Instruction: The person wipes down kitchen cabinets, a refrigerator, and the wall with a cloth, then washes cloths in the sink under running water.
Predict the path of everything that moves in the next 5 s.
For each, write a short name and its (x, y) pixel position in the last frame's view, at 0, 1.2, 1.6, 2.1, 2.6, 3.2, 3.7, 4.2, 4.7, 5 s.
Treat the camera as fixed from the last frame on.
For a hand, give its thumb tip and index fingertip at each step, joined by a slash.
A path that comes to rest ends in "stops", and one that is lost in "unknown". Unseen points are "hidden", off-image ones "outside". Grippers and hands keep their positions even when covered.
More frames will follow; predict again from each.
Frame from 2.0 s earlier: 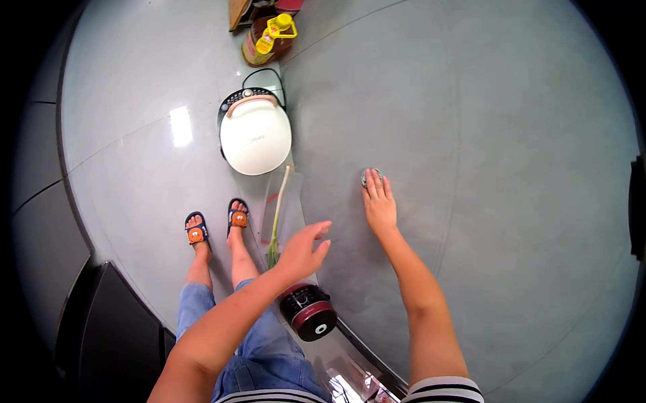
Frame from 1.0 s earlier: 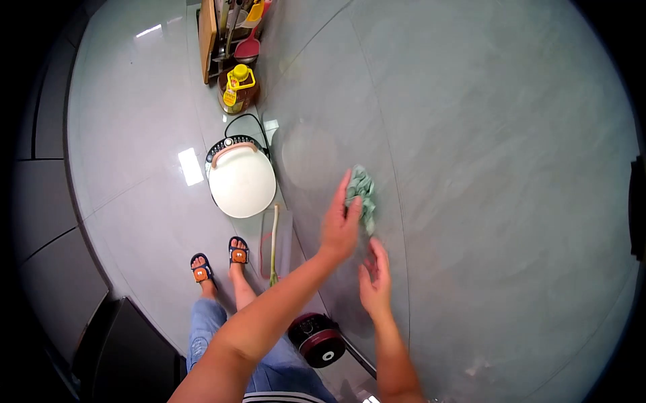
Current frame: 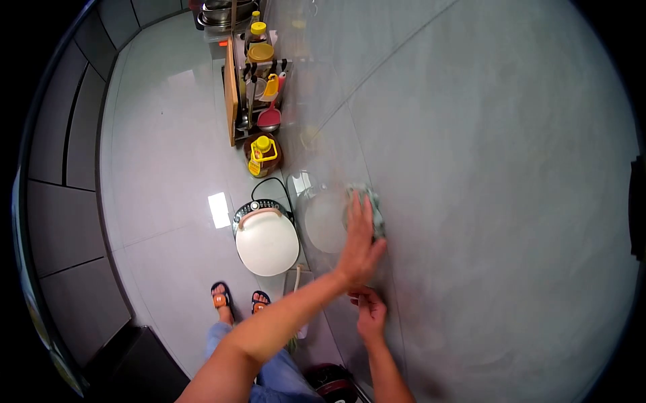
light green cleaning cloth: (367, 209) (310, 193) (324, 242) (353, 297) (319, 221) outside hidden hidden hidden hidden
left hand: (381, 231)/(362, 192) (317, 196)/(305, 183) (319, 229)/(314, 224) (344, 274)/(354, 277) (308, 215)/(325, 198) unknown
right hand: (359, 297)/(354, 289) (331, 271)/(325, 268) (337, 288)/(330, 285) (351, 318)/(348, 313) (300, 233)/(314, 203) outside unknown

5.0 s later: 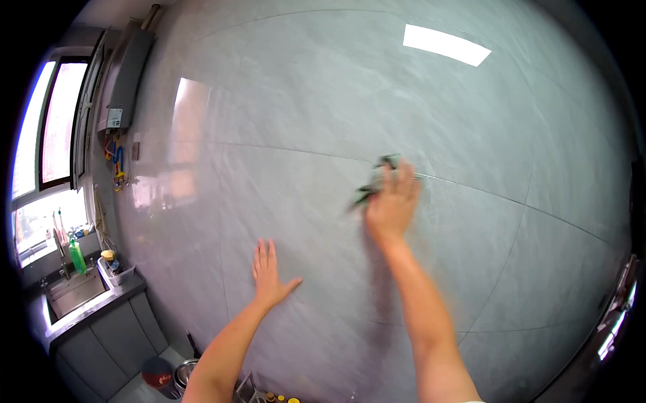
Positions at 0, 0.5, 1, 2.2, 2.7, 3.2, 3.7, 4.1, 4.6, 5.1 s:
light green cleaning cloth: (380, 181) (285, 166) (227, 168) (456, 350) (427, 351) (362, 365) (320, 356) (301, 368) (250, 329) (221, 299)
left hand: (298, 281)/(270, 242) (275, 286)/(253, 247) (241, 293)/(219, 261) (351, 364)/(345, 334) (376, 386)/(367, 364) outside/(328, 399) outside outside/(259, 394) (238, 387)/(220, 368) (222, 383)/(204, 365)
right hand: (377, 194)/(386, 165) (284, 180)/(287, 155) (229, 183)/(225, 162) (433, 351)/(446, 342) (423, 360)/(415, 354) (359, 370)/(350, 362) (316, 361)/(307, 351) (299, 374)/(289, 372) (251, 341)/(243, 332) (224, 310)/(214, 301)

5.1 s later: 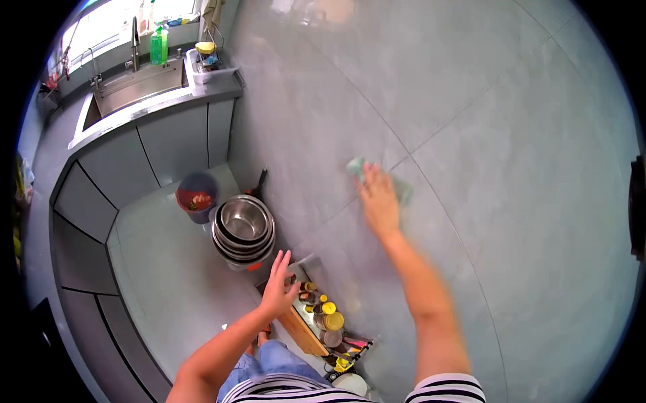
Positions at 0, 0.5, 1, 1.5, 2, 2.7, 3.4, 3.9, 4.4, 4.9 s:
light green cleaning cloth: (373, 179) (448, 88) (511, 4) outside (321, 14) outside outside outside outside outside
left hand: (297, 286)/(288, 253) (312, 194)/(313, 156) (357, 39)/outside (309, 44)/(334, 15) (311, 14)/(318, 16) outside outside outside outside outside
right hand: (367, 196)/(361, 176) (433, 108)/(433, 86) (500, 6)/outside outside (327, 15)/(336, 4) outside outside outside outside outside

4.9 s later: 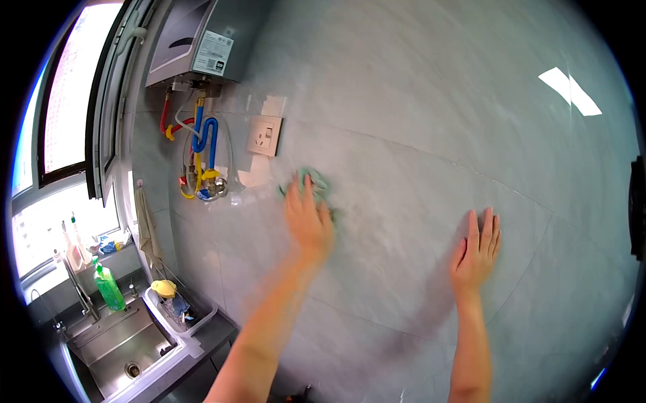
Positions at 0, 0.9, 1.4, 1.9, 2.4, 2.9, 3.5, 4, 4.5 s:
light green cleaning cloth: (311, 191) (259, 189) (329, 294) (442, 329) (446, 356) (411, 340) (333, 314) (278, 316) (266, 331)
left hand: (331, 211)/(326, 185) (264, 197)/(258, 171) (338, 303)/(336, 280) (444, 343)/(458, 330) (444, 368)/(453, 354) (414, 347)/(422, 331) (342, 325)/(331, 304) (285, 324)/(274, 305) (268, 328)/(253, 323)
right hand: (469, 239)/(474, 213) (339, 259)/(336, 235) (344, 275)/(344, 247) (473, 343)/(499, 325) (488, 360)/(509, 343) (459, 364)/(471, 346) (383, 351)/(383, 336) (307, 340)/(298, 332) (293, 359)/(288, 352)

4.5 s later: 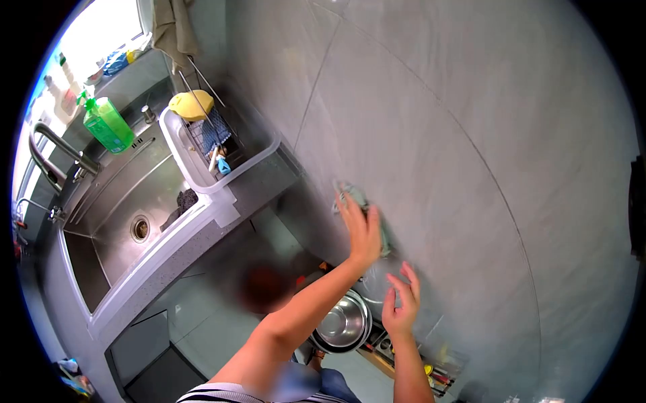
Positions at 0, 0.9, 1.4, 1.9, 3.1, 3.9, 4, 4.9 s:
light green cleaning cloth: (360, 214) (436, 315) (438, 331) (415, 347) (302, 209) (323, 254) (314, 239) (307, 240)
left hand: (365, 209)/(341, 190) (441, 313)/(424, 298) (437, 326)/(425, 322) (414, 347)/(424, 345) (282, 294)/(289, 287) (286, 290)/(291, 282) (288, 289)/(292, 282) (276, 268)/(262, 267)
right hand: (393, 290)/(391, 276) (453, 359)/(452, 357) (460, 363)/(461, 360) (424, 352)/(419, 342) (305, 216)/(300, 204) (325, 255)/(320, 246) (314, 238)/(308, 230) (307, 240)/(304, 234)

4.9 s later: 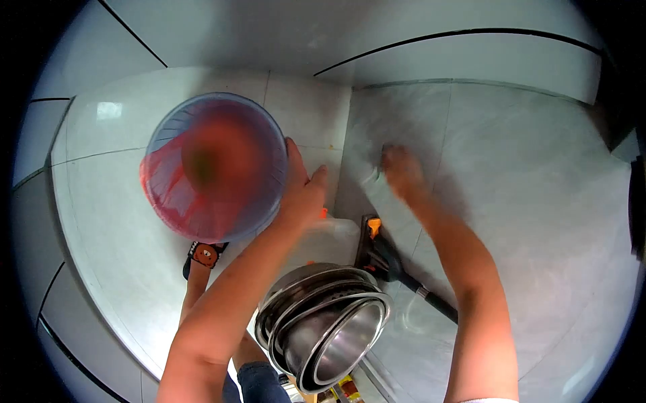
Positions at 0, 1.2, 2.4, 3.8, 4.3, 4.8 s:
light green cleaning cloth: (385, 165) (368, 186) hidden hidden hidden hidden
left hand: (321, 168)/(290, 140) (318, 210)/(310, 182) unknown
right hand: (387, 168)/(388, 155) (365, 202)/(362, 195) unknown

